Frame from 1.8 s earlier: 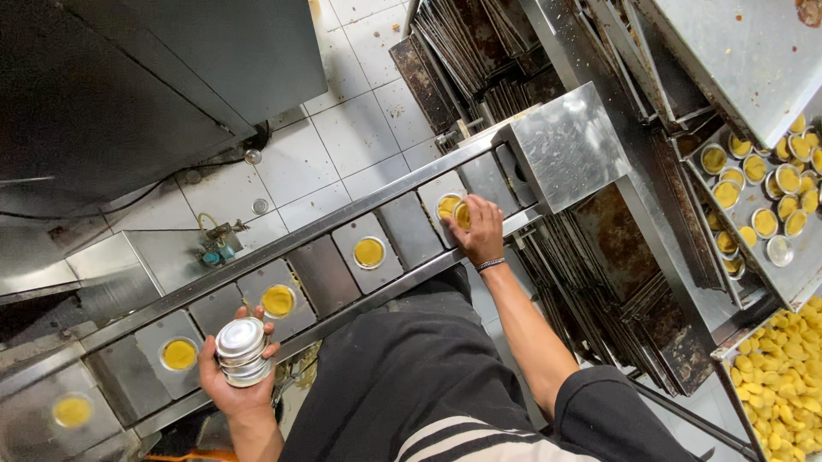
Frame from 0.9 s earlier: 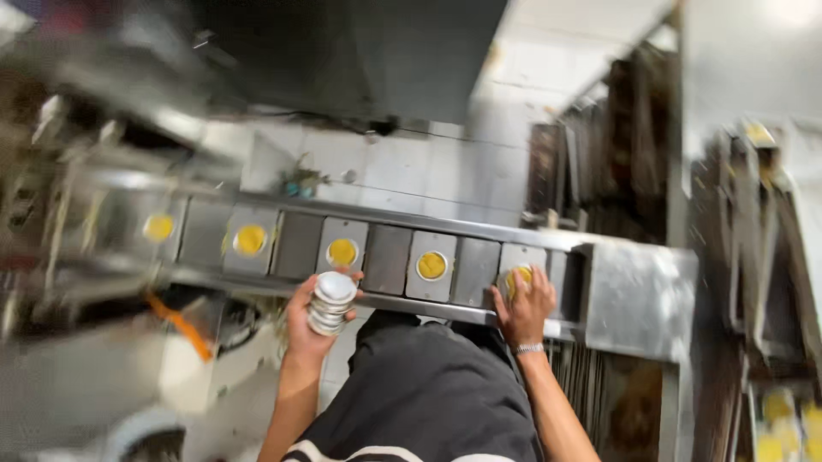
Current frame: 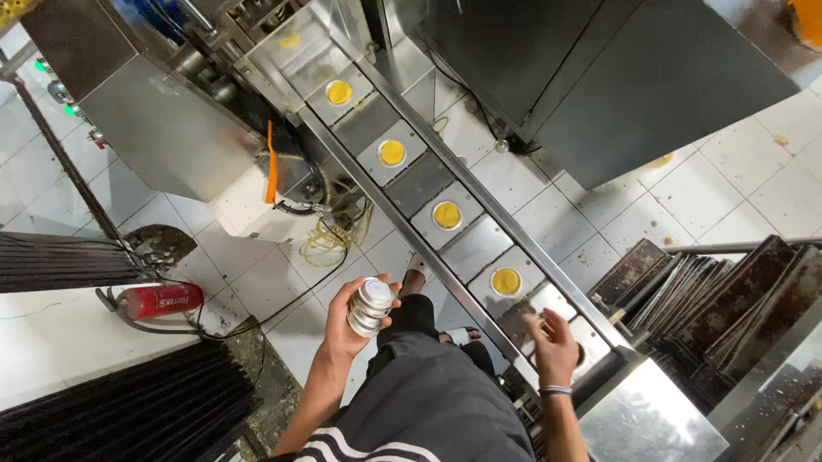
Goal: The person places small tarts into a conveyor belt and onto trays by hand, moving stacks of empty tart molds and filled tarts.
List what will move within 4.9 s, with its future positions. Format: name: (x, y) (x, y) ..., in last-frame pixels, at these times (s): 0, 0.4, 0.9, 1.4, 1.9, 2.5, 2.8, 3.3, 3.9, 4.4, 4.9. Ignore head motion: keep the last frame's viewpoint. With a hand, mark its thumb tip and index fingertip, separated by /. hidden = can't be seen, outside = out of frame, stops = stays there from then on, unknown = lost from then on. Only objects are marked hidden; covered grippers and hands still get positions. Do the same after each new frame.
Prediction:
stack of metal tart molds with dough: (370, 307) (403, 275) (470, 249) (491, 271) (452, 240) (447, 255) (450, 253) (516, 291) (547, 329) (551, 350) (559, 346)
small stack of dough-filled tart molds: (539, 327) (576, 325) (590, 319) (632, 336) (590, 305) (622, 317) (624, 319) (660, 321) stops
left hand: (362, 284)/(391, 283) (400, 254)/(427, 256) (482, 281)/(482, 247) (479, 293)/(501, 272) (466, 247)/(460, 232) (455, 233)/(471, 247) (456, 230)/(474, 247) (521, 315)/(527, 288) (528, 350)/(556, 328) (538, 374)/(570, 346) (543, 372)/(573, 351)
right hand: (529, 327)/(544, 317) (591, 328)/(570, 323) (546, 337)/(558, 341) (549, 359)/(572, 368) (508, 318)/(537, 304) (519, 315)/(552, 306) (522, 328)/(551, 314) (571, 374)/(594, 364) outside outside outside

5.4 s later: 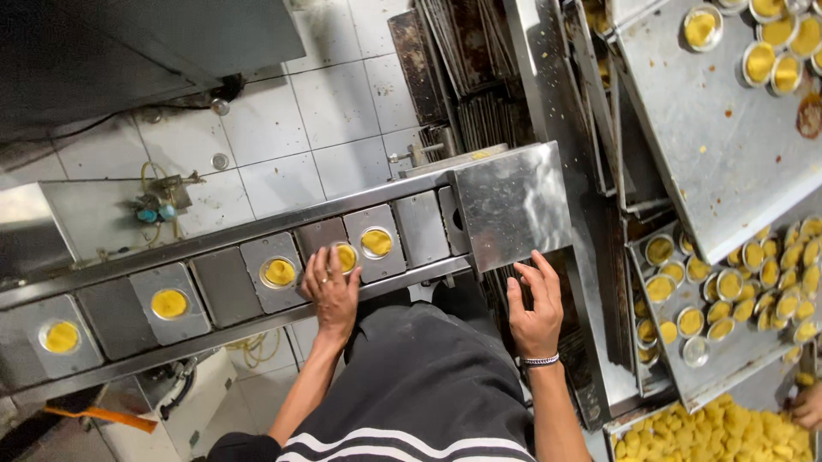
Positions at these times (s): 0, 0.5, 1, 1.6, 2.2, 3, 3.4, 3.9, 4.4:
stack of metal tart molds with dough: (339, 259) (374, 242) (386, 257) (340, 262) (398, 231) hidden hidden hidden hidden
stack of dough-filled tart molds: hidden hidden hidden hidden hidden hidden (758, 84) (745, 117) (734, 108)
stack of dough-filled tart molds: hidden hidden hidden hidden hidden hidden hidden (762, 145) (744, 167)
upturned metal tart mold: hidden outside outside outside outside outside (706, 108) (765, 108) (752, 138)
left hand: (361, 273)/(335, 253) (397, 252)/(363, 239) (418, 249)/(379, 246) (362, 254)/(332, 253) (407, 210)/(373, 204) (421, 191)/(362, 195) (512, 158)/(461, 143) (735, 147)/(759, 111) (715, 138)/(748, 92)
right hand: (515, 284)/(519, 271) (568, 246)/(568, 233) (624, 202)/(623, 188) (653, 187)/(652, 170) (673, 175)/(668, 160) outside (739, 126)/(746, 66) (750, 135)/(754, 95) (732, 184)/(748, 171)

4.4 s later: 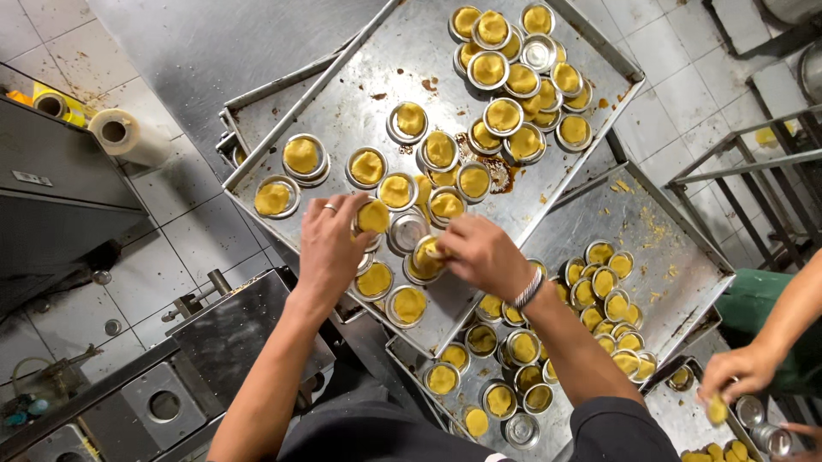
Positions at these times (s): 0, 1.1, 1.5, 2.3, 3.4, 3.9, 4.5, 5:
stack of dough-filled tart molds: (370, 217) (359, 207) (384, 195) (357, 169) (293, 163) (337, 215) (333, 210) (295, 198)
stack of dough-filled tart molds: (430, 254) (492, 225) (471, 177) (399, 121) (460, 169) (447, 218) (436, 272) (440, 278)
left hand: (374, 244)/(367, 203) (370, 240)/(363, 187) (380, 226)/(414, 192) (371, 193)/(373, 165) (303, 190)/(294, 158) (340, 251)/(354, 205) (351, 248)/(345, 201) (300, 226)/(308, 192)
right hand: (434, 270)/(439, 255) (491, 247)/(478, 209) (467, 204)/(461, 148) (410, 157)/(397, 107) (468, 200)/(456, 159) (455, 239)/(441, 205) (437, 301)/(439, 250) (430, 305)/(439, 257)

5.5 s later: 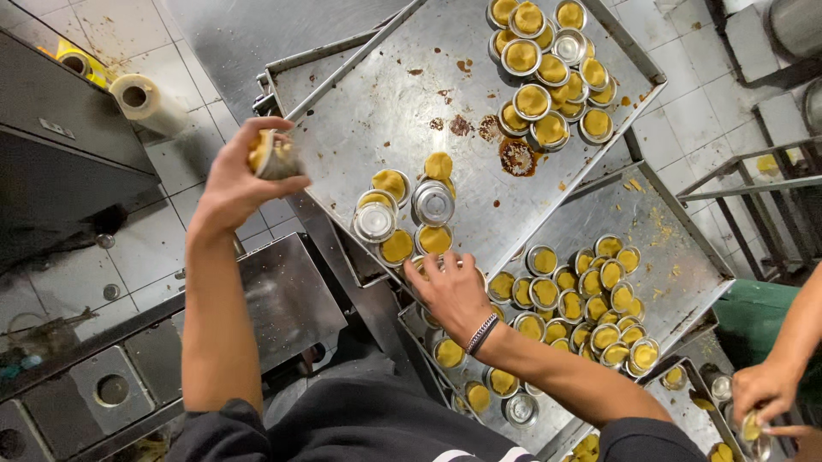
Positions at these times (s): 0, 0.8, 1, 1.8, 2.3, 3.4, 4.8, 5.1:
stack of dough-filled tart molds: (274, 155) outside (21, 444) outside outside outside outside outside
stack of dough-filled tart molds: (437, 269) (488, 247) (479, 251) (91, 394) (114, 392) (174, 369) (149, 377) (129, 392)
left hand: (304, 195)/(290, 136) outside (59, 447)/(11, 430) outside outside/(1, 445) outside/(3, 446) outside outside
right hand: (431, 291)/(406, 265) (461, 250)/(483, 241) (456, 225)/(466, 241) (88, 407)/(81, 394) (112, 428)/(109, 377) (178, 396)/(176, 358) (156, 405)/(144, 363) (124, 421)/(130, 378)

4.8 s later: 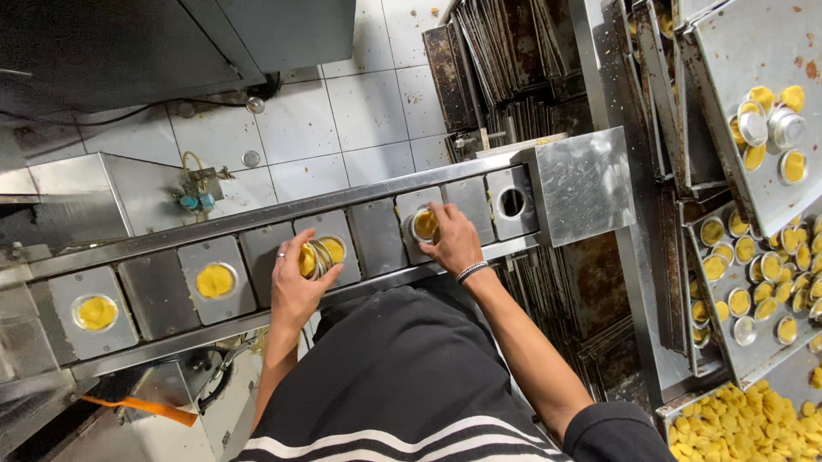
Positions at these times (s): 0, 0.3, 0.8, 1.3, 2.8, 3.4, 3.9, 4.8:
stack of dough-filled tart molds: (312, 259) (333, 260) (353, 251) (320, 257) (291, 263) (288, 259) (281, 261) (293, 256)
stack of dough-filled tart molds: (428, 225) (418, 232) (464, 215) (467, 226) (511, 217) (489, 225) (519, 211) (523, 228)
left hand: (340, 272)/(313, 235) (360, 279)/(346, 238) (365, 276)/(364, 236) (325, 279)/(326, 243) (315, 271)/(290, 238) (316, 267)/(290, 234) (304, 268)/(279, 238) (317, 262)/(293, 229)
right hand: (424, 252)/(431, 210) (409, 257)/(421, 219) (451, 242)/(470, 210) (437, 239)/(463, 215) (459, 219)/(493, 195) (445, 232)/(476, 207) (471, 221)/(502, 199) (474, 235)/(496, 213)

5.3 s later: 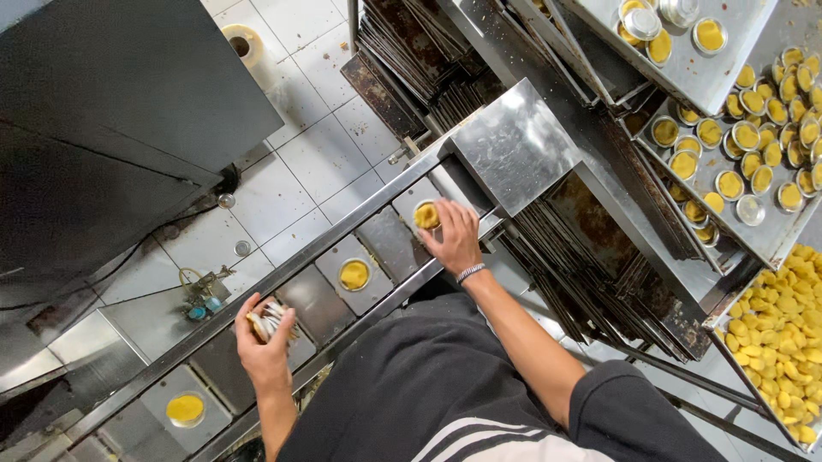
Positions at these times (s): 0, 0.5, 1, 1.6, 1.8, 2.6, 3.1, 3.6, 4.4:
stack of dough-filled tart molds: (270, 320) (396, 243) (434, 204) (457, 207) (469, 195) (397, 231) (374, 260) (353, 288) (376, 270)
stack of dough-filled tart molds: (428, 216) (440, 196) (457, 167) (457, 167) (457, 167) hidden hidden hidden hidden
few dough-filled metal tart molds: hidden hidden (658, 7) (658, 7) (658, 7) outside outside (658, 5) (664, 4)
left hand: (291, 318)/(260, 302) (419, 265)/(396, 227) (453, 227)/(441, 188) (478, 208)/(450, 187) (481, 204)/(465, 176) (407, 223)/(380, 228) (387, 254)/(357, 257) (373, 278)/(336, 273) (399, 262)/(364, 248)
right hand: (418, 238)/(433, 208) (484, 238)/(490, 228) (604, 143)/(608, 134) outside outside outside (649, 44)/(643, 2) (640, 46)/(631, 24) (665, 7)/outside

